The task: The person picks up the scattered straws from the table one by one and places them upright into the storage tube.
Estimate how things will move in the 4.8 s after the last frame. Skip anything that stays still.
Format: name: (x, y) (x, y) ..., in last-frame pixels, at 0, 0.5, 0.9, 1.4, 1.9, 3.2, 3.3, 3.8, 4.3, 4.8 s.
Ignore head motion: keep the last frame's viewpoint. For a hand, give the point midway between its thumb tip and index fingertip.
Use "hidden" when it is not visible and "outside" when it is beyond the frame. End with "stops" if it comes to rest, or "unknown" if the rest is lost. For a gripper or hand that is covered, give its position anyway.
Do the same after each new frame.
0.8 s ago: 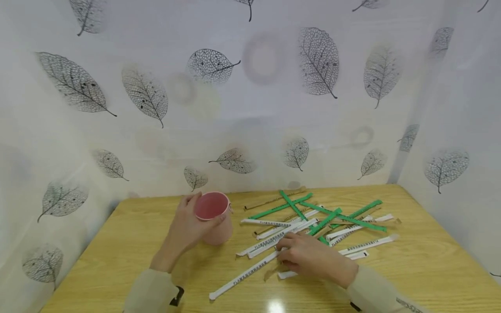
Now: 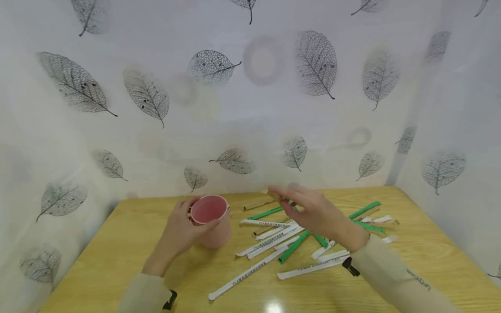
brown paper-wrapped straw: (288, 205) (266, 178) (235, 178) (228, 201) (228, 208) (211, 203) stops
white paper-wrapped straw: (247, 273) (247, 273) (247, 273) (247, 273) (247, 273) (247, 273) (247, 273) (245, 277) (254, 272) (236, 235)
left hand: (210, 210) (211, 218) (212, 219) (212, 219) (211, 219) (210, 220) (210, 221) (209, 221) (207, 223) (206, 224)
right hand: (275, 198) (267, 154) (236, 153) (226, 176) (223, 191) (241, 213) (247, 231) (245, 284) (230, 297) (232, 234)

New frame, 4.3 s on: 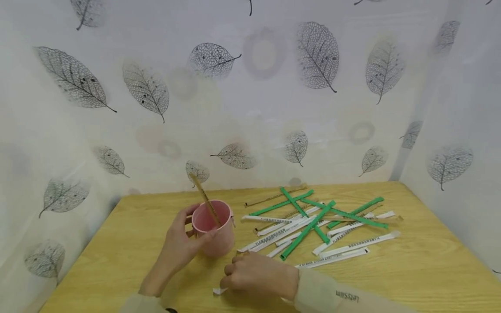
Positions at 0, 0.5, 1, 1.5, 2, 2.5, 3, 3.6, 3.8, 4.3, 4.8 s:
white paper-wrapped straw: (254, 267) (236, 231) (249, 177) (233, 175) (227, 190) (227, 200) (226, 205) (228, 203) (227, 203) (230, 199) (207, 200)
right hand: (230, 291) (231, 230) (248, 155) (237, 148) (228, 166) (226, 180) (224, 191) (225, 190) (224, 190) (235, 187) (266, 232)

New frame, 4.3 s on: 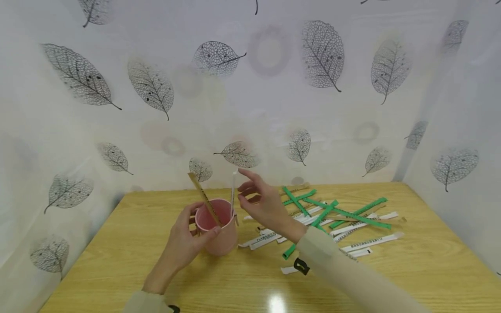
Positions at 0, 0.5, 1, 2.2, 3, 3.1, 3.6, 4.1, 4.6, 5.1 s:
white paper-wrapped straw: (233, 197) (210, 197) stops
green paper-wrapped straw: (315, 223) (315, 223) (314, 223) (285, 194) (226, 167) (223, 172) (225, 188) (227, 201) (227, 198) (233, 206)
right hand: (238, 185) (268, 230) (290, 252) (255, 172) (224, 143) (220, 147) (219, 166) (220, 181) (225, 177) (249, 187)

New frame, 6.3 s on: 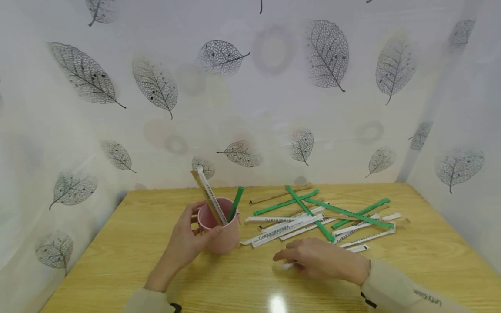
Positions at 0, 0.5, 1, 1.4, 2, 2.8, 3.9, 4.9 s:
white paper-wrapped straw: (325, 258) (299, 237) (278, 218) (287, 226) (260, 200) (235, 191) (232, 196) (232, 195)
right hand: (285, 264) (278, 230) (274, 197) (277, 203) (271, 173) (239, 163) (240, 172) (255, 219)

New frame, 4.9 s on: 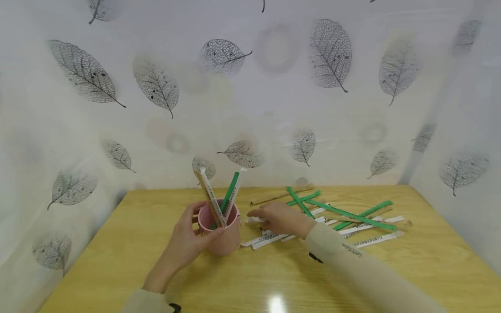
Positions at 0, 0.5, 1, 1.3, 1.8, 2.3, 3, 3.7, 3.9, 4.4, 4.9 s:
white paper-wrapped straw: (264, 220) (282, 199) (278, 189) (259, 178) (237, 179) (233, 196) (230, 204) (230, 190) stops
white paper-wrapped straw: (276, 238) (276, 238) (276, 238) (276, 238) (276, 238) (276, 238) (276, 238) (276, 238) (276, 238) (265, 248) (275, 241)
right hand: (256, 220) (266, 194) (269, 165) (265, 149) (245, 150) (233, 174) (229, 188) (258, 207) (263, 233) (260, 253) (256, 239)

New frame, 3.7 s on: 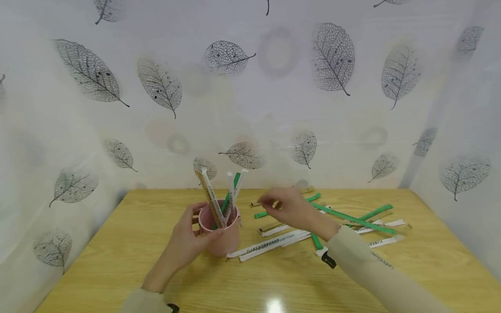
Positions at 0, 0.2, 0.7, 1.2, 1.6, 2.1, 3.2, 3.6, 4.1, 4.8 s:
white paper-wrapped straw: (275, 245) (275, 245) (267, 249) (277, 242) (270, 210) (261, 165) (237, 190) (235, 192) (235, 192) (237, 186)
green paper-wrapped straw: (315, 238) (315, 238) (315, 238) (315, 238) (315, 238) (315, 238) (315, 238) (315, 238) (315, 238) (302, 212)
right hand: (260, 208) (263, 234) (260, 254) (257, 240) (258, 202) (268, 148) (236, 180) (235, 187) (238, 186) (287, 188)

